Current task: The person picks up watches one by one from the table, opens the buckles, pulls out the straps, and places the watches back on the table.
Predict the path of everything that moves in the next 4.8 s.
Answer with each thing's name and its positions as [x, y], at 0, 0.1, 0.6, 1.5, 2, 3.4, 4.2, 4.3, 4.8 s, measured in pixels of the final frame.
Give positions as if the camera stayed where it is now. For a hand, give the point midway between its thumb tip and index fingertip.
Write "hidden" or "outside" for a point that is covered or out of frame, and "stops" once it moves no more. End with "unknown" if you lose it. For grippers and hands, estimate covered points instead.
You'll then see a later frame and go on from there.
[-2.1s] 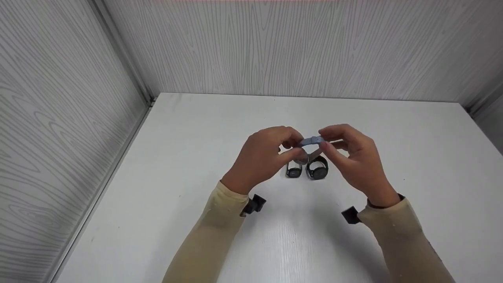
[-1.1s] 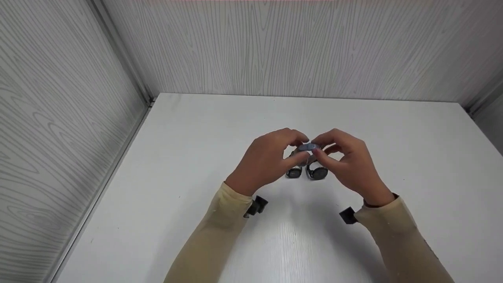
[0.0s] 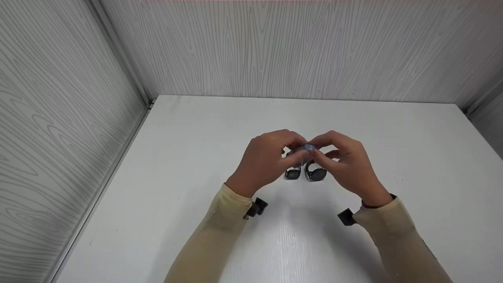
gray-blue wristwatch: [303, 155] [302, 157] [302, 159] [303, 165] [301, 168] [307, 171] [302, 167] stops
right hand: [305, 146] [306, 147] [307, 147] [313, 149] [309, 157] [316, 151] [308, 156] [309, 156] [313, 156]

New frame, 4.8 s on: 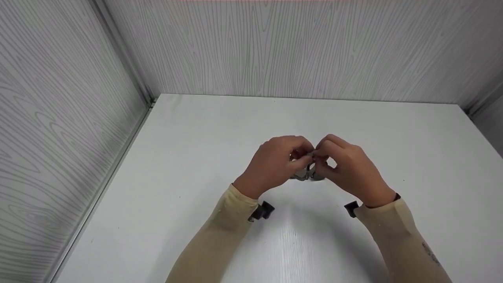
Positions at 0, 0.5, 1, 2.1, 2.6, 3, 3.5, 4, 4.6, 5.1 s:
right hand: [315, 156] [316, 149] [311, 150] [311, 153] [315, 146] [315, 146] [309, 153] [311, 151] [313, 142] [310, 146]

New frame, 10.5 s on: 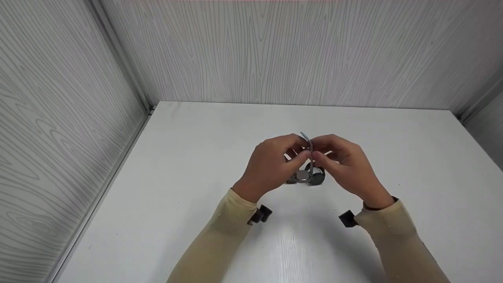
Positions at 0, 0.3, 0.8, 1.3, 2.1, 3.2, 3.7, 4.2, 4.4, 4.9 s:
gray-blue wristwatch: [306, 168] [305, 170] [306, 173] [305, 172] [302, 178] [300, 179] [295, 179] stops
left hand: [305, 148] [306, 150] [309, 153] [309, 152] [308, 162] [305, 161] [300, 165] stops
right hand: [306, 147] [307, 149] [311, 149] [310, 150] [305, 157] stops

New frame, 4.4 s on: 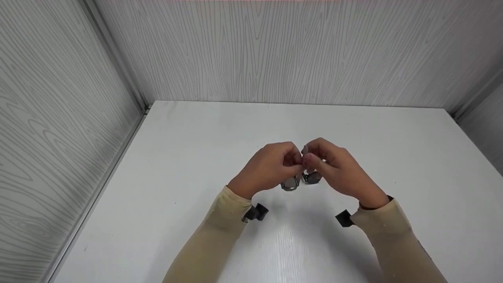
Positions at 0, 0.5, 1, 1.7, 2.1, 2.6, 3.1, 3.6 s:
gray-blue wristwatch: [292, 181] [290, 179] [291, 179] [290, 179] [289, 179] [299, 173] [299, 176] [299, 177]
right hand: [300, 155] [301, 155] [301, 154] [300, 155] [300, 156] [309, 147] [309, 149] [308, 153]

